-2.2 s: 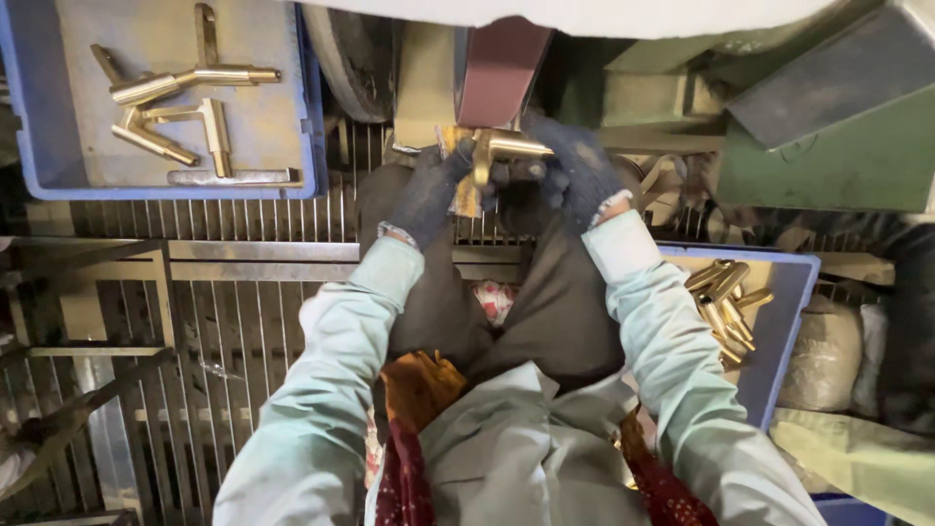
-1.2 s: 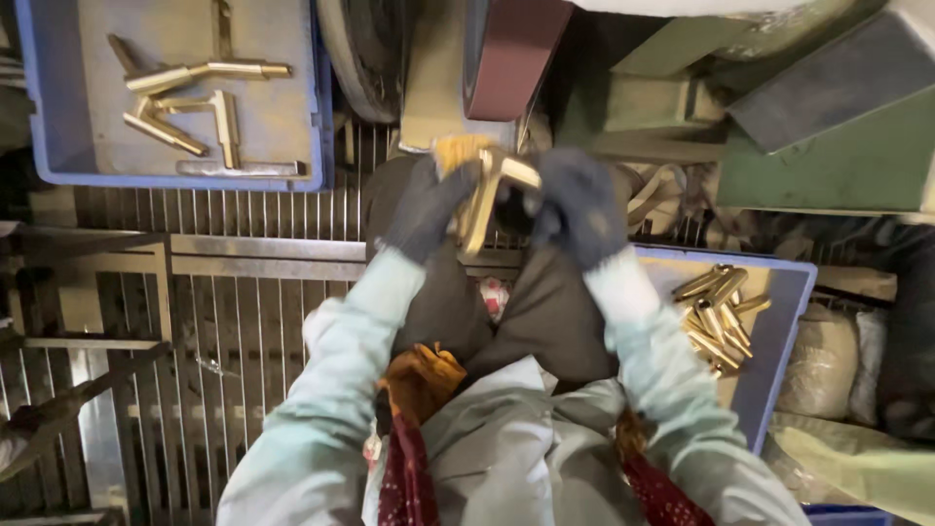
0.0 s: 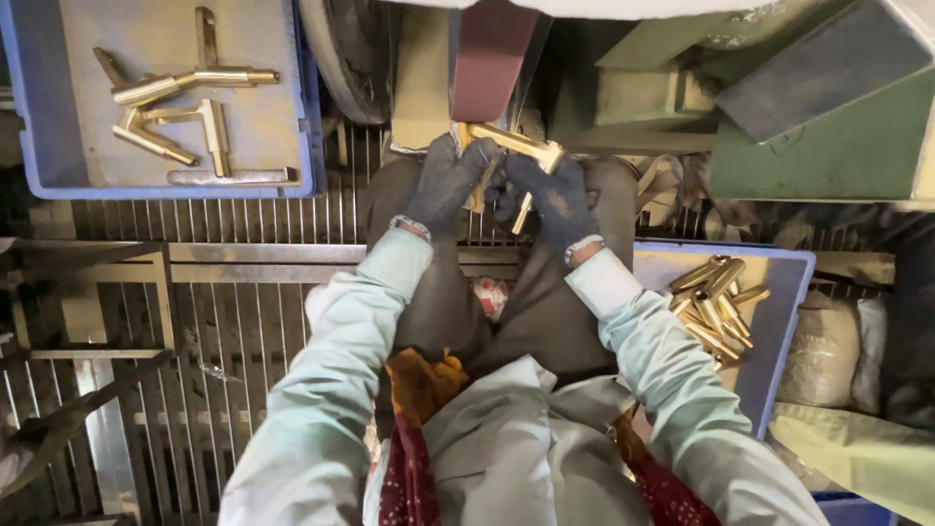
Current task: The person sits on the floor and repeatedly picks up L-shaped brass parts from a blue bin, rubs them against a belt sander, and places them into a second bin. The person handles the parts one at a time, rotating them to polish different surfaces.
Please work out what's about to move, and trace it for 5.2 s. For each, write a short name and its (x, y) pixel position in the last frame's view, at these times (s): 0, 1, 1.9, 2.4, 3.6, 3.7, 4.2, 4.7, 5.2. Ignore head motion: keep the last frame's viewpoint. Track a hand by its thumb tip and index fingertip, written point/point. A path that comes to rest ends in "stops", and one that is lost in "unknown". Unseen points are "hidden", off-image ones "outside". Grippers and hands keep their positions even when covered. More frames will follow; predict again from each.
L-shaped brass part: (526, 149) (497, 135) (548, 173) (520, 146) (511, 137) (511, 140) (505, 136) (493, 134) (478, 144)
yellow-stained folded cloth pad: (466, 149) (439, 143) (493, 163) (463, 145) (453, 140) (453, 144) (444, 142) (433, 141) (429, 148)
left hand: (493, 145)/(496, 149) (468, 138)/(470, 142) (517, 181)/(522, 140) (493, 142)/(495, 147) (486, 146)/(487, 149) (485, 147)/(484, 149) (473, 147)/(479, 149) (462, 137)/(463, 140) (458, 142)/(459, 151)
right hand: (515, 163)/(510, 162) (488, 133)/(490, 143) (536, 177)/(544, 163) (514, 155)/(513, 157) (506, 142)/(514, 141) (505, 141)/(512, 142) (500, 141)/(507, 142) (486, 137)/(488, 141) (478, 146)/(482, 150)

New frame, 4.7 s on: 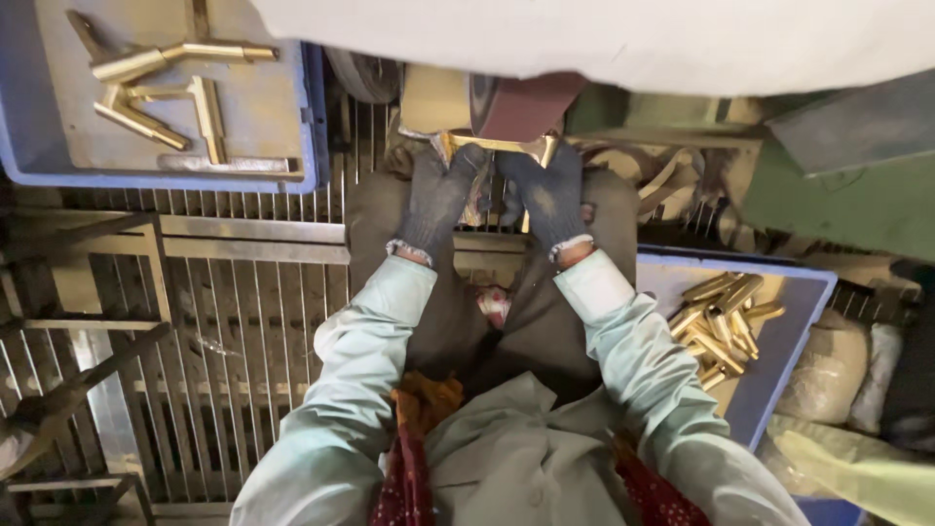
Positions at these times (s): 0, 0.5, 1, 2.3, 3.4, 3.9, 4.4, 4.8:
L-shaped brass part: (511, 146) (494, 154) (529, 227) (497, 147) (543, 268) (566, 238) (535, 151) (525, 153)
yellow-stained folded cloth pad: (446, 148) (441, 154) (453, 219) (434, 160) (458, 249) (491, 217) (463, 144) (450, 138)
left hand: (478, 146)/(478, 148) (473, 149)/(473, 158) (488, 241)/(482, 190) (469, 158)/(463, 143) (490, 283)/(489, 223) (511, 238)/(518, 206) (488, 143)/(493, 142) (476, 133)/(482, 137)
right hand: (505, 151)/(506, 154) (495, 158)/(498, 161) (530, 213)/(545, 193) (498, 150)/(499, 136) (539, 289)/(559, 249) (616, 216)/(552, 223) (565, 124)/(532, 142) (561, 128)/(527, 160)

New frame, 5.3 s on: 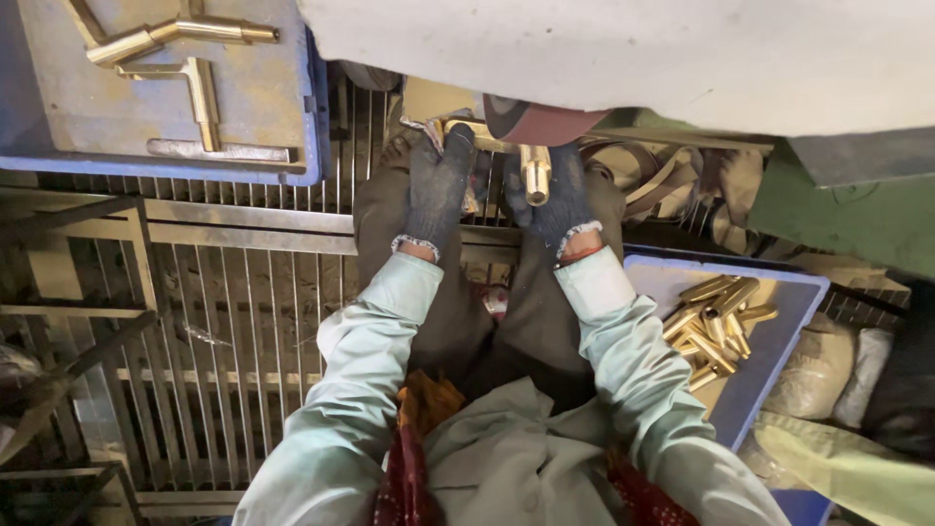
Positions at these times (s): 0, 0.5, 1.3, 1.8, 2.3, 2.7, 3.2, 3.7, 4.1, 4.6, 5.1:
L-shaped brass part: (517, 149) (535, 155) (524, 259) (509, 190) (501, 265) hidden hidden hidden (122, 22) stops
L-shaped brass part: hidden hidden hidden hidden hidden hidden hidden (776, 327) (580, 283) (524, 166) (497, 142)
yellow-stained folded cloth pad: (437, 136) (463, 140) (498, 176) (475, 131) (447, 187) (378, 172) (301, 155) (476, 204) (528, 253) (476, 179) (460, 139)
left hand: (467, 129)/(472, 125) (491, 135)/(492, 142) (515, 188)/(532, 169) (482, 133)/(494, 130) (459, 209)/(466, 176) (234, 117)/(228, 101) (296, 161)/(297, 142) (494, 232)/(486, 174) (544, 295)/(560, 239) (491, 159)/(505, 158) (475, 128)/(481, 145)
right hand: (561, 130)/(518, 155) (574, 124)/(548, 128) (490, 275)/(492, 227) (490, 202)/(466, 189) (499, 299)/(491, 261) (699, 342)/(710, 346) (697, 364)/(718, 380) (756, 361)/(758, 345) (638, 308)/(623, 270) (589, 156)/(566, 161) (552, 130)/(535, 136)

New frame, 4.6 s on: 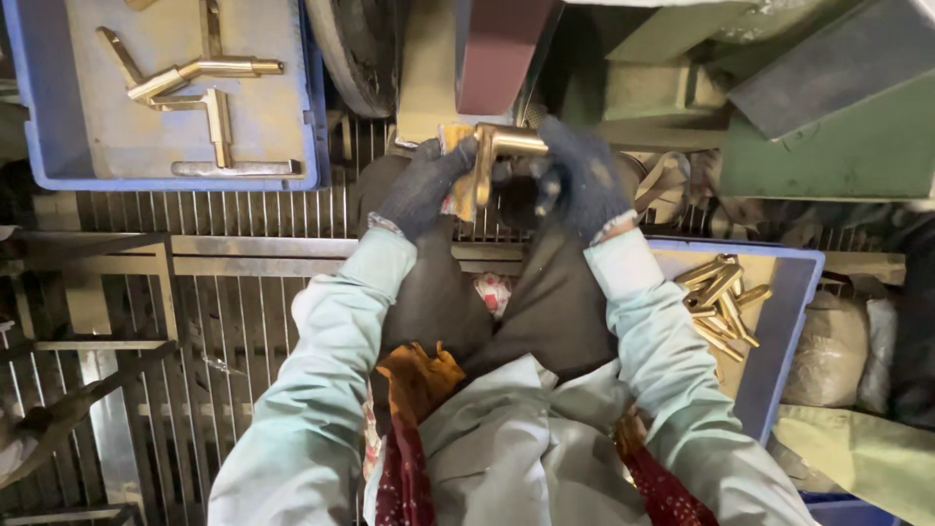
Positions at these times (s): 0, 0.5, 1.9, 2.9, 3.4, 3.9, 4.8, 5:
L-shaped brass part: (500, 146) (477, 135) (537, 156) (500, 143) (505, 142) (579, 180) (541, 136) (540, 140)
yellow-stained folded cloth pad: (459, 164) (445, 139) (478, 151) (451, 148) (457, 149) (521, 164) (483, 128) (484, 141)
left hand: (469, 141)/(484, 145) (457, 126)/(466, 146) (500, 166)/(509, 152) (474, 143)/(483, 158) (482, 146)/(483, 148) (534, 199)/(543, 140) (509, 130)/(510, 137) (503, 131)/(505, 138)
right hand: (553, 127)/(536, 138) (522, 114)/(509, 123) (531, 173)/(527, 158) (483, 143)/(486, 150) (491, 152)/(494, 146) (568, 184)/(574, 174) (531, 147)/(532, 150) (521, 147)/(519, 153)

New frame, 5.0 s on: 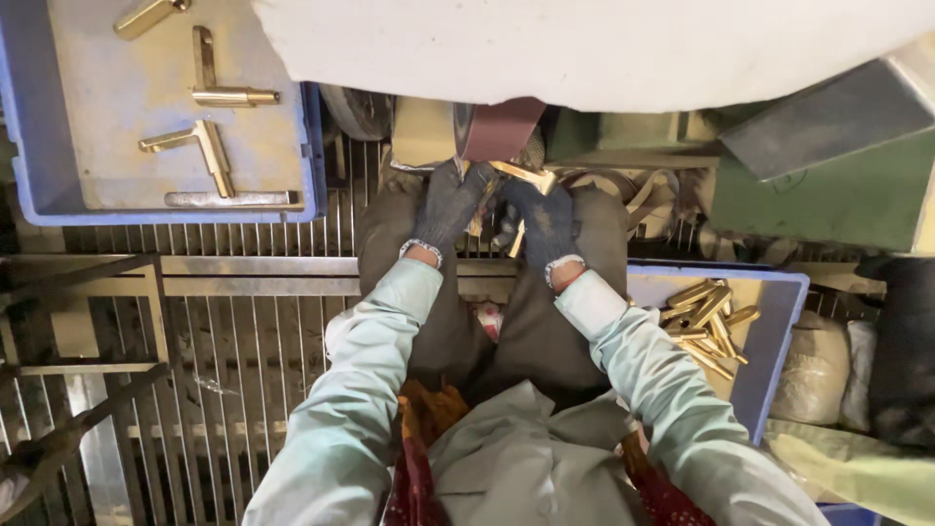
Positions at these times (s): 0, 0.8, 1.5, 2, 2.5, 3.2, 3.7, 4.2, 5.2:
L-shaped brass part: (526, 177) (517, 166) (510, 164) (506, 164) (495, 174) (491, 170) (499, 204) (485, 169) (499, 162)
yellow-stained folded cloth pad: (470, 175) (456, 166) (448, 167) (440, 164) (432, 170) (428, 174) (455, 227) (457, 193) (452, 162)
left hand: (489, 167)/(491, 172) (481, 164)/(486, 174) (477, 167)/(476, 169) (470, 159)/(472, 171) (460, 164)/(459, 168) (460, 170)/(463, 181) (490, 246)/(473, 206) (495, 198)/(466, 166) (453, 143)/(462, 143)
right hand: (507, 184)/(505, 190) (503, 176)/(505, 183) (505, 169)/(509, 174) (492, 169)/(496, 175) (484, 173)/(489, 172) (486, 176)/(486, 169) (497, 191)/(497, 172) (488, 178)/(483, 154) (475, 150)/(480, 143)

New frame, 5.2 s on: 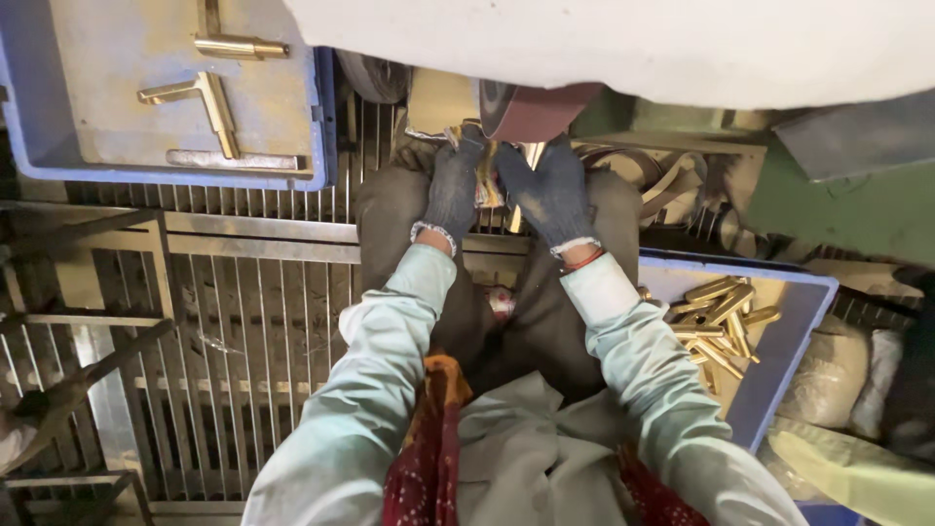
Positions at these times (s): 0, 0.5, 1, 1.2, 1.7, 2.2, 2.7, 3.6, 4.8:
L-shaped brass part: (526, 158) (561, 270) (560, 200) (549, 170) (532, 159) (532, 165) (550, 164) (533, 234) (224, 140)
yellow-stained folded cloth pad: (475, 153) (484, 252) (489, 201) (474, 166) (449, 148) (449, 154) (476, 159) (511, 169) (142, 117)
left hand: (477, 134)/(486, 133) (515, 289)/(512, 230) (511, 195)/(522, 188) (501, 159)/(506, 152) (481, 144)/(484, 147) (480, 146)/(485, 146) (503, 153)/(506, 161) (526, 172)/(539, 170) (176, 120)/(156, 108)
right hand: (502, 147)/(508, 139) (564, 300)/(591, 243) (613, 183)/(558, 196) (590, 131)/(542, 149) (565, 135)/(528, 163) (567, 137)/(528, 155) (574, 143)/(549, 144) (504, 267)/(502, 226) (663, 337)/(674, 308)

